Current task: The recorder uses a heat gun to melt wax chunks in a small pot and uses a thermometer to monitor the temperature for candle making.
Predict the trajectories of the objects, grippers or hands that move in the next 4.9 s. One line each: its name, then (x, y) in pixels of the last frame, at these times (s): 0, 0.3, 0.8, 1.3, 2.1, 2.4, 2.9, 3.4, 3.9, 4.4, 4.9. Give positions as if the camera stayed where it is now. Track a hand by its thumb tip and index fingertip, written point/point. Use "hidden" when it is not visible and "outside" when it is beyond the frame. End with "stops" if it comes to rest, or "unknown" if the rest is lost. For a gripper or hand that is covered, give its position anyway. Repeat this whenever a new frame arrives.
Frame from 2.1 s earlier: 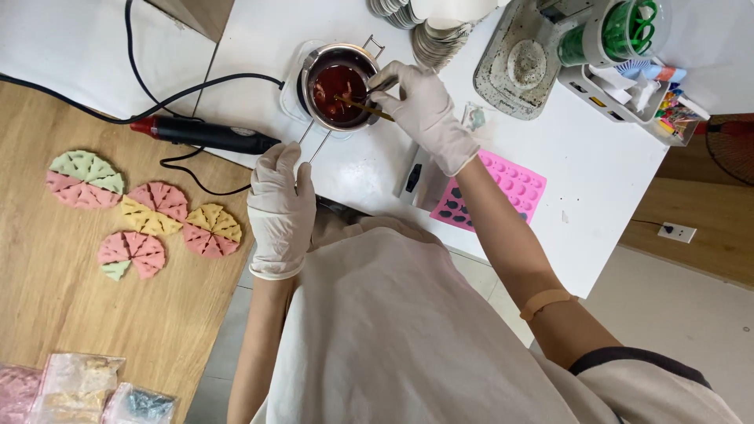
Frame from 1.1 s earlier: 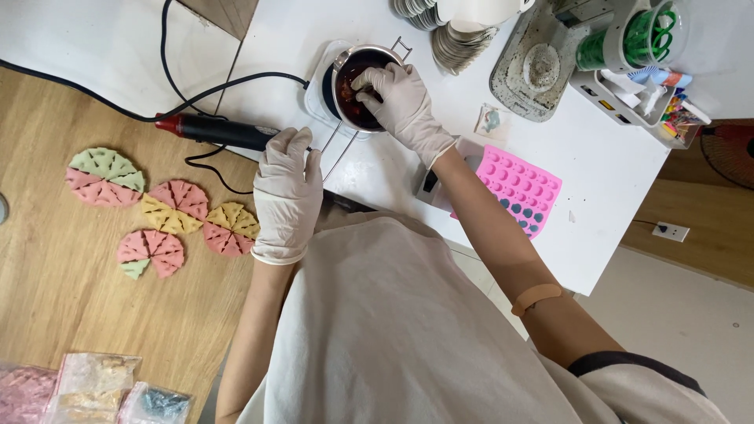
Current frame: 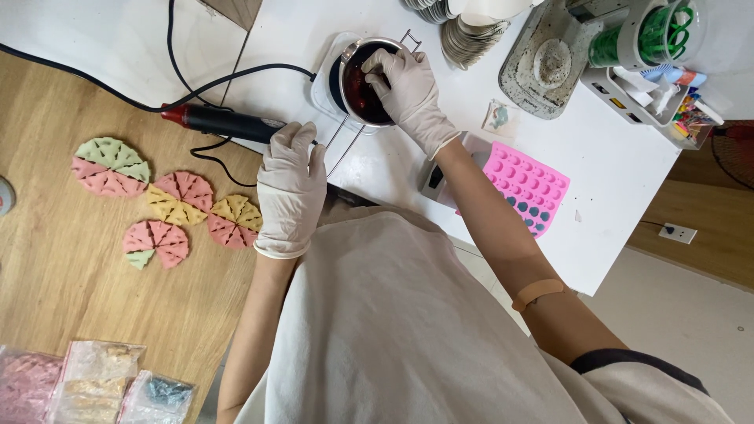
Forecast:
metal tweezers: (371, 66) (381, 65) (406, 56) (431, 49) (424, 61) (421, 62) (411, 58) (407, 58) stops
right hand: (369, 79)/(370, 70) (372, 72)/(376, 64) (399, 63)/(406, 53) (426, 55)/(433, 45) (417, 71)/(424, 64) (414, 73)/(421, 63) (409, 68)/(417, 57) stops

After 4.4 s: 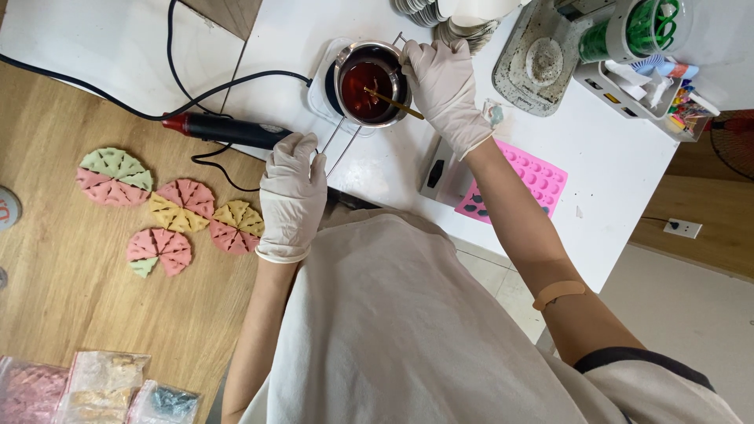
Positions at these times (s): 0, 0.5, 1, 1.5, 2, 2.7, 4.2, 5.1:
metal tweezers: (404, 60) (402, 60) (404, 62) (427, 52) (491, 69) (519, 120) (411, 86) (389, 94)
steel melting pot with wire handle: (372, 84) (372, 84) (371, 82) (367, 84) (369, 93) (394, 96) stops
left hand: (319, 157)/(313, 137) (319, 158)/(312, 139) (358, 157)/(324, 94) (339, 150)/(331, 110) (352, 159)/(324, 113) (384, 167)/(373, 135) (354, 172)/(331, 146) (350, 166)/(325, 138)
right hand: (406, 69)/(410, 60) (406, 70)/(409, 59) (408, 76)/(410, 59) (419, 61)/(429, 51) (488, 77)/(492, 68) (515, 124)/(519, 112) (405, 99)/(408, 85) (389, 105)/(389, 96)

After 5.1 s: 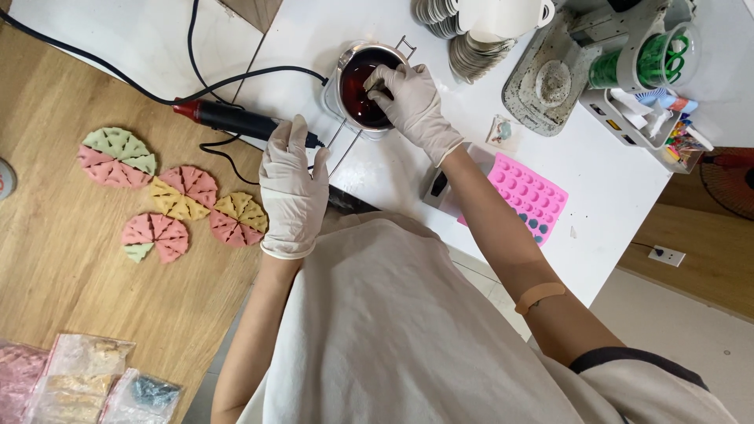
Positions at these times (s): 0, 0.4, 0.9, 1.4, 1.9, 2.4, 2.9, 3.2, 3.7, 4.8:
metal tweezers: (373, 85) (381, 78) (384, 84) (380, 81) (388, 76) (377, 90) (388, 84) (400, 70) (396, 75) (412, 54)
right hand: (373, 96)/(373, 87) (374, 91)/(378, 82) (377, 97)/(377, 88) (375, 93)/(378, 84) (380, 88)/(385, 78) (380, 102)/(377, 93) (382, 95)/(384, 86) (398, 74)/(405, 65) (393, 78)/(401, 66) (410, 65)/(421, 44)

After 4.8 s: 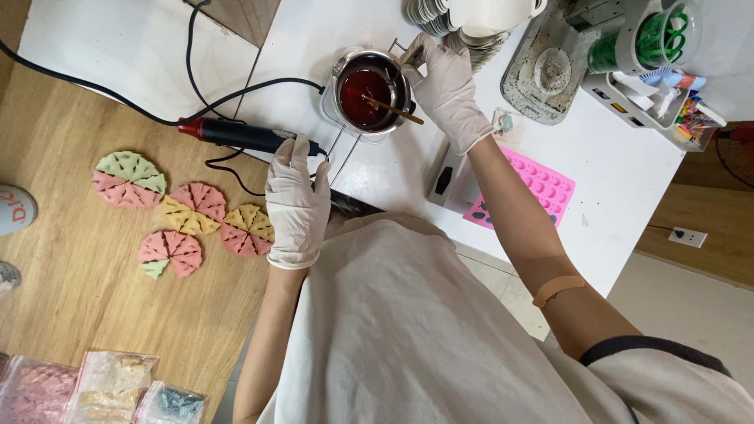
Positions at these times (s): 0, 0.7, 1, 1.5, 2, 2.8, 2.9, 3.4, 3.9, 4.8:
metal tweezers: (408, 58) (489, 76) (559, 119) (540, 117) (543, 118) (475, 90) (440, 92) (407, 80) (406, 87) (414, 80)
gold stirring spoon: (394, 111) (394, 111) (394, 111) (394, 111) (394, 111) (394, 111) (394, 111) (397, 83) (411, 83) (411, 83)
left hand: (324, 163)/(302, 136) (355, 168)/(344, 140) (417, 169)/(413, 142) (460, 187)/(454, 160) (461, 188)/(456, 164) (402, 176)/(392, 155) (386, 178)/(376, 160) (352, 170)/(341, 154) (347, 164)/(334, 145) (345, 165)/(331, 148)
right hand: (407, 68)/(417, 47) (487, 78)/(497, 67) (556, 122)/(564, 110) (541, 122)/(544, 116) (544, 123)/(547, 116) (475, 96)/(479, 86) (436, 99)/(439, 88) (401, 89)/(402, 79) (400, 102)/(404, 92) (406, 90)/(408, 81)

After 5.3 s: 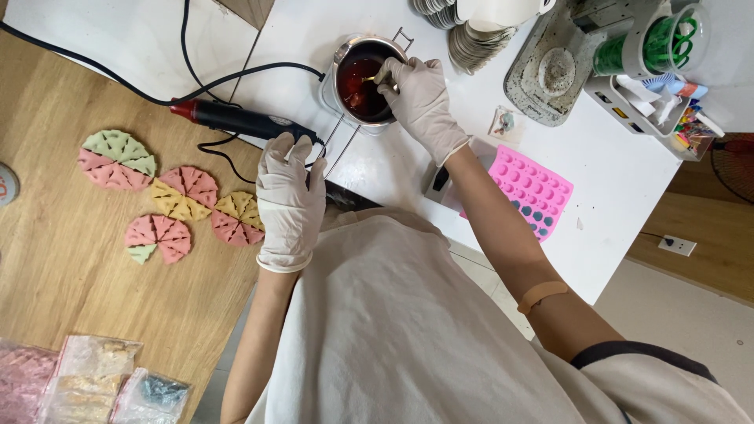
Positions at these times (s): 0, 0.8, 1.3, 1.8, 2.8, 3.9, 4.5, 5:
metal tweezers: (388, 79) (368, 82) (396, 60) (398, 94) (393, 99) (484, 92) (546, 126) (528, 126)
left hand: (321, 160)/(307, 143) (321, 162)/(307, 145) (321, 162)/(308, 146) (322, 162)/(310, 144) (326, 163)/(319, 144) (393, 173)/(389, 154) (477, 182)/(478, 159) (477, 182)/(478, 160)
right hand: (382, 90)/(384, 83) (367, 94)/(363, 85) (397, 61)/(401, 53) (394, 98)/(398, 91) (386, 104)/(393, 98) (485, 95)/(491, 90) (548, 131)/(555, 125) (528, 133)/(535, 126)

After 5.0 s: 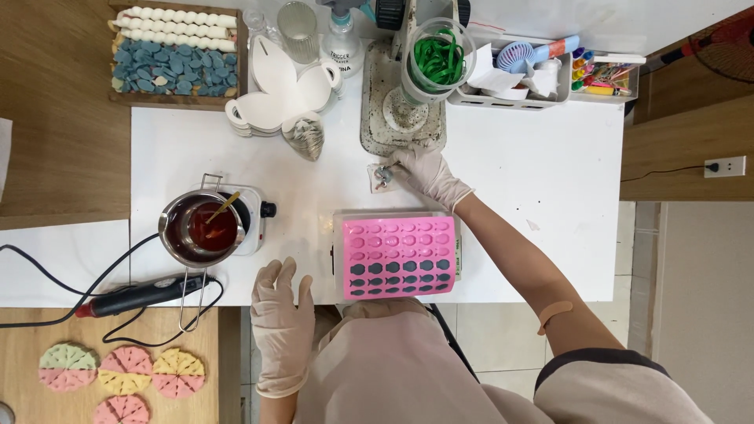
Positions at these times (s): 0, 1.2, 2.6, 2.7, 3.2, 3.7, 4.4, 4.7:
metal tweezers: (391, 165) (262, 187) (205, 212) (200, 207) (198, 211) (194, 210) (193, 213) (183, 216)
left hand: (305, 280)/(290, 262) (195, 217)/(167, 193) (155, 299)/(113, 280) (153, 299)/(113, 282) (149, 297)/(109, 282) (152, 299)/(112, 284) stops
right hand: (396, 171)/(397, 162) (266, 193)/(268, 184) (207, 218)/(201, 211) (204, 216)/(199, 207) (201, 217)/(193, 214) (195, 214)/(187, 210) (192, 216)/(183, 213) (188, 224)/(178, 220)

